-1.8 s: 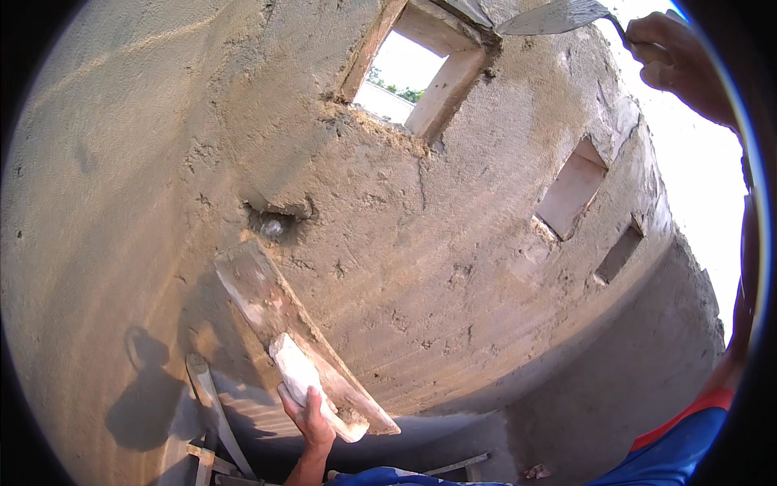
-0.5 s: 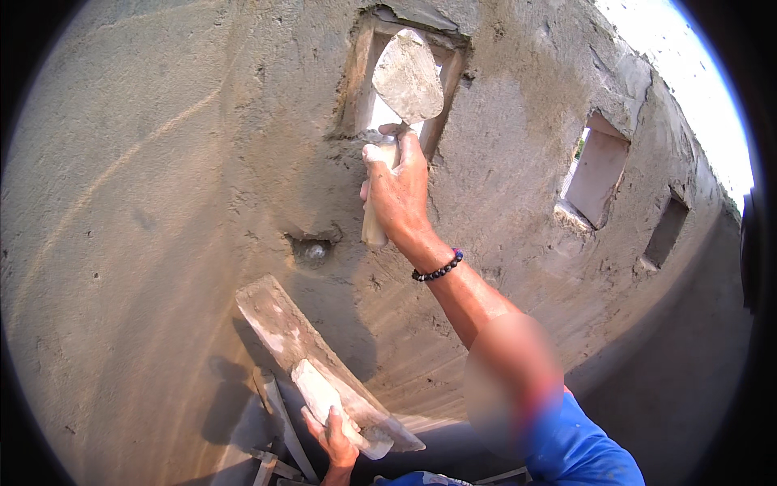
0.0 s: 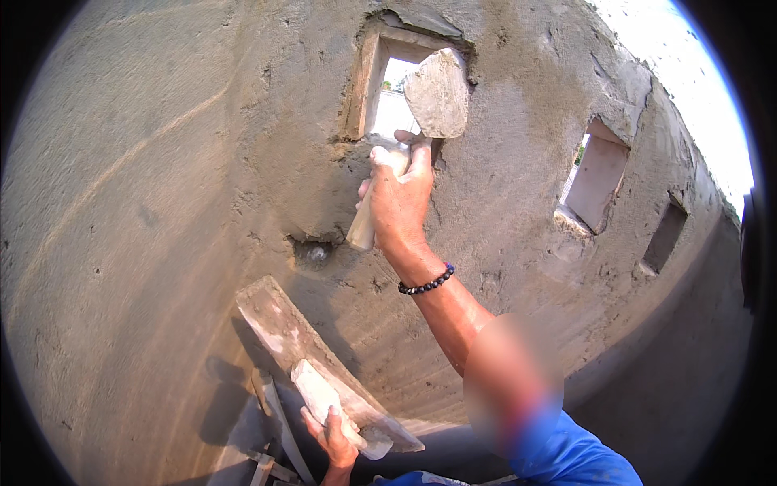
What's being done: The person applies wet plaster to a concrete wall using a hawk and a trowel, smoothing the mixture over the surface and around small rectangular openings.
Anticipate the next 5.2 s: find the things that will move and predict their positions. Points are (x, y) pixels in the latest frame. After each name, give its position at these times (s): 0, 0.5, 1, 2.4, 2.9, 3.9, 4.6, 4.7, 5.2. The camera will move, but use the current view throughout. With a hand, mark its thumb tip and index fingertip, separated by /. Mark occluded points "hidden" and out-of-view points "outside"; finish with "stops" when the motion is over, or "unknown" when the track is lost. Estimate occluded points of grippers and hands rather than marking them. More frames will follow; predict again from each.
metal trowel with wooden handle: (433, 109) (416, 98) (434, 104) (436, 107) (421, 80) (407, 77) (416, 293) (417, 349) (445, 386)
right hand: (378, 151)/(394, 136) (359, 132)/(378, 125) (379, 157)/(403, 127) (425, 158)/(406, 142) (442, 142)/(436, 132) (458, 125)/(464, 118) (458, 334)/(455, 304) (458, 373)/(455, 349) (459, 428)/(458, 419)

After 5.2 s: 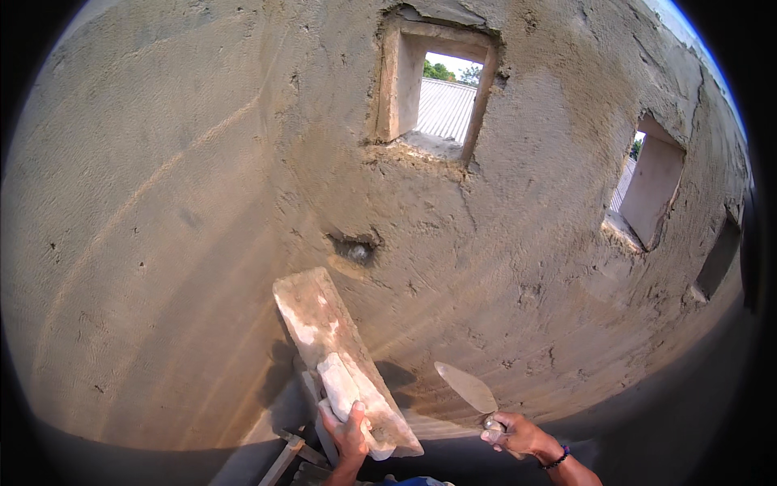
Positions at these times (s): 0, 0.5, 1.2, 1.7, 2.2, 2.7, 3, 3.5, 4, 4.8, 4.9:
metal trowel with wooden handle: (476, 395) (496, 398) (479, 392) (495, 382) (559, 166) outside hidden hidden hidden hidden hidden
rectangular wooden plastering float (hawk): (341, 361) (346, 359) (330, 355) (342, 351) (345, 348) (373, 341) (369, 342) (379, 336) (374, 333) (370, 336) (381, 335)
left hand: (356, 405)/(341, 399) (369, 409)/(353, 401) (357, 406)/(342, 395) (370, 406)/(349, 392) (371, 402)/(354, 393) (393, 397)/(376, 386) (386, 397)/(370, 386) (395, 392)/(381, 382) (391, 388)/(377, 379) (388, 390)/(371, 380) (398, 392)/(381, 381)
right hand: (480, 440)/(482, 430) (505, 442)/(512, 435) (479, 445)/(491, 432) (495, 442)/(508, 433) (610, 317)/(613, 242) (595, 47)/(557, 16) unknown

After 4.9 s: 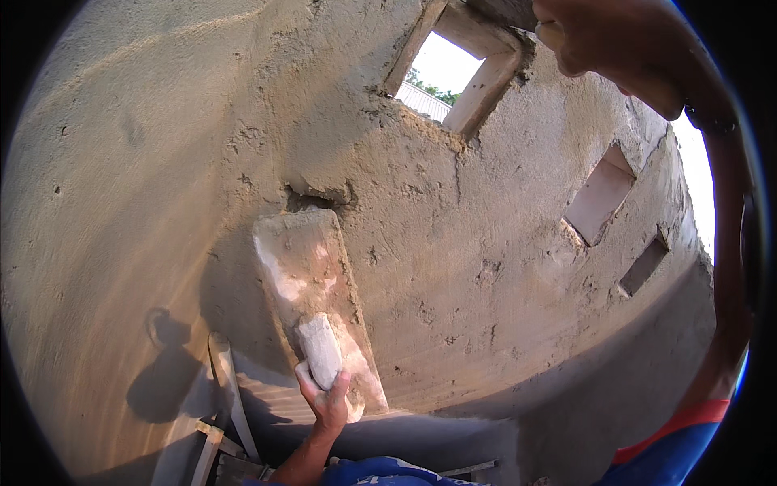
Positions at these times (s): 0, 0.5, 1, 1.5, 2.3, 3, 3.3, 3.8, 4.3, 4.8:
metal trowel with wooden handle: hidden hidden (555, 14) (535, 16) (542, 28) (578, 37) (570, 37) (558, 27) (573, 38) (599, 32)
rectangular wooden plastering float (hawk): (317, 310) (306, 323) (309, 323) (321, 327) (307, 327) (331, 322) stops
left hand: (342, 373)/(319, 362) (334, 385)/(310, 376) (334, 386)/(313, 376) (347, 390)/(323, 377) (335, 390)/(313, 379) (350, 384)/(332, 373) (355, 384)/(337, 371) (346, 380)/(326, 367) (344, 385)/(325, 375) (349, 382)/(330, 369)

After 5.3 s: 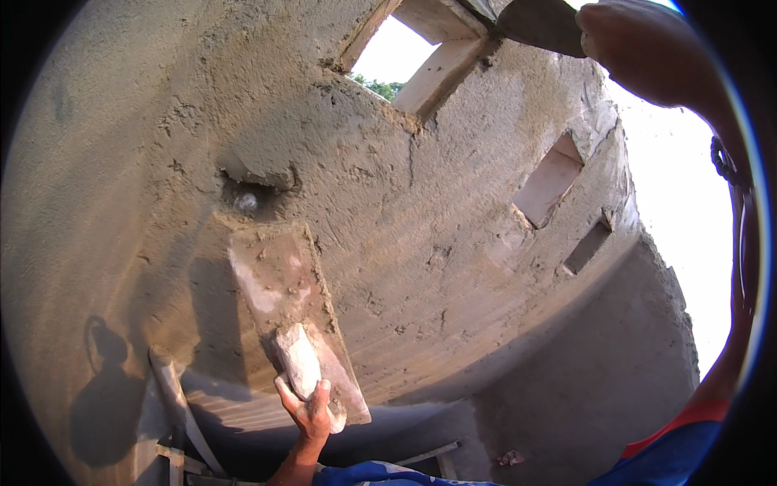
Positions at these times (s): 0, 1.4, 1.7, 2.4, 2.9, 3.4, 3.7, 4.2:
metal trowel with wooden handle: (555, 27) (554, 29) (554, 30) (559, 9) (534, 43) (550, 25) (525, 39) (503, 59)
right hand: (621, 70)/(628, 63) (633, 66)/(624, 53) (632, 67)/(620, 51) (630, 62)/(620, 40) (596, 74)/(592, 65) (623, 66)/(615, 49) (607, 83)/(595, 60) (581, 83)/(575, 76)

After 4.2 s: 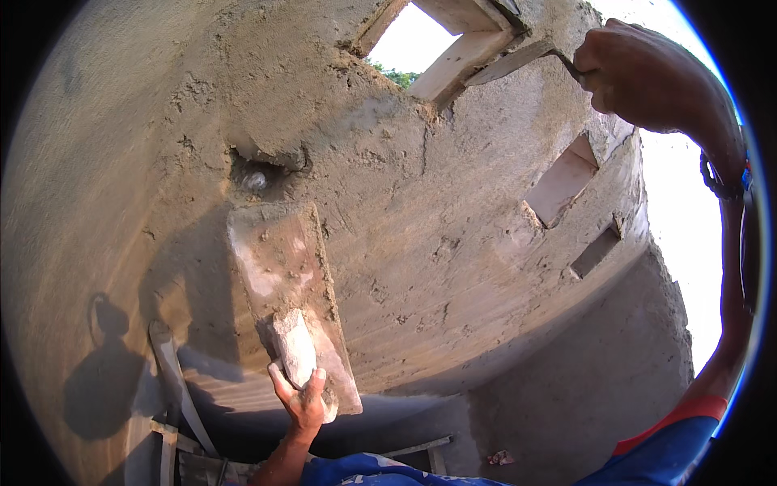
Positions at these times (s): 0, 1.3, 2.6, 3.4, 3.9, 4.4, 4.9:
metal trowel with wooden handle: (527, 56) (545, 37) (536, 93) (498, 126) (502, 101) (496, 92) (472, 56)
rectangular wooden plastering float (hawk): (291, 307) (290, 307) (261, 311) (279, 309) (280, 309) (260, 314) (230, 325)
left hand: (313, 372)/(292, 360) (313, 371)/(293, 358) (291, 376)/(268, 368) (309, 376)/(284, 362) (306, 373)/(281, 360) (296, 381)/(268, 367) (267, 393)/(244, 383)
right hand: (603, 86)/(598, 78) (619, 84)/(608, 66) (590, 179)/(583, 145) (540, 248)/(522, 197) (571, 128)/(569, 90) (564, 84)/(559, 50) (545, 126)/(536, 94)

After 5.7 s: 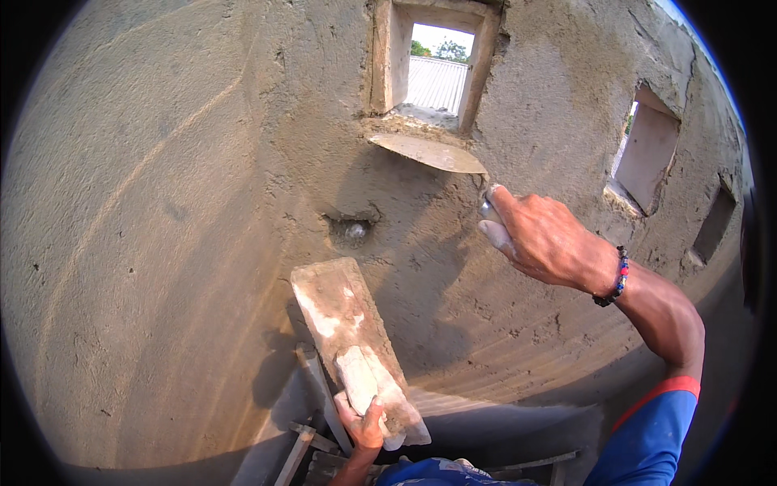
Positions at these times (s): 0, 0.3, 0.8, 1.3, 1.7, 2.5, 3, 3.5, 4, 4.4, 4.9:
metal trowel with wooden handle: (447, 158) (445, 155) (424, 188) (442, 155) (439, 167) (426, 190) (434, 164) (441, 154) (433, 152) (439, 145) (440, 170)
rectangular wooden plastering float (hawk): (354, 347) (360, 342) (357, 344) (351, 351) (355, 344) (361, 339) (325, 358) (337, 351) (341, 349) (342, 349) (335, 351)
left hand: (376, 401)/(358, 393) (382, 395)/(364, 386) (381, 396)/(363, 387) (374, 401)/(356, 392) (376, 394)/(360, 386) (381, 390)/(365, 382) (351, 406)/(332, 396) (361, 399)/(343, 388) (363, 400)/(348, 390) (365, 398)/(352, 390) (359, 402)/(346, 393)
right hand: (491, 227)/(506, 209) (491, 224)/(506, 209) (475, 245)/(487, 223) (484, 230)/(498, 212) (483, 235)/(499, 217) (470, 249)/(487, 230) (476, 241)/(492, 225) (485, 222)/(498, 206) (475, 219)/(491, 203) (477, 223)/(498, 206) (486, 250)/(504, 232)

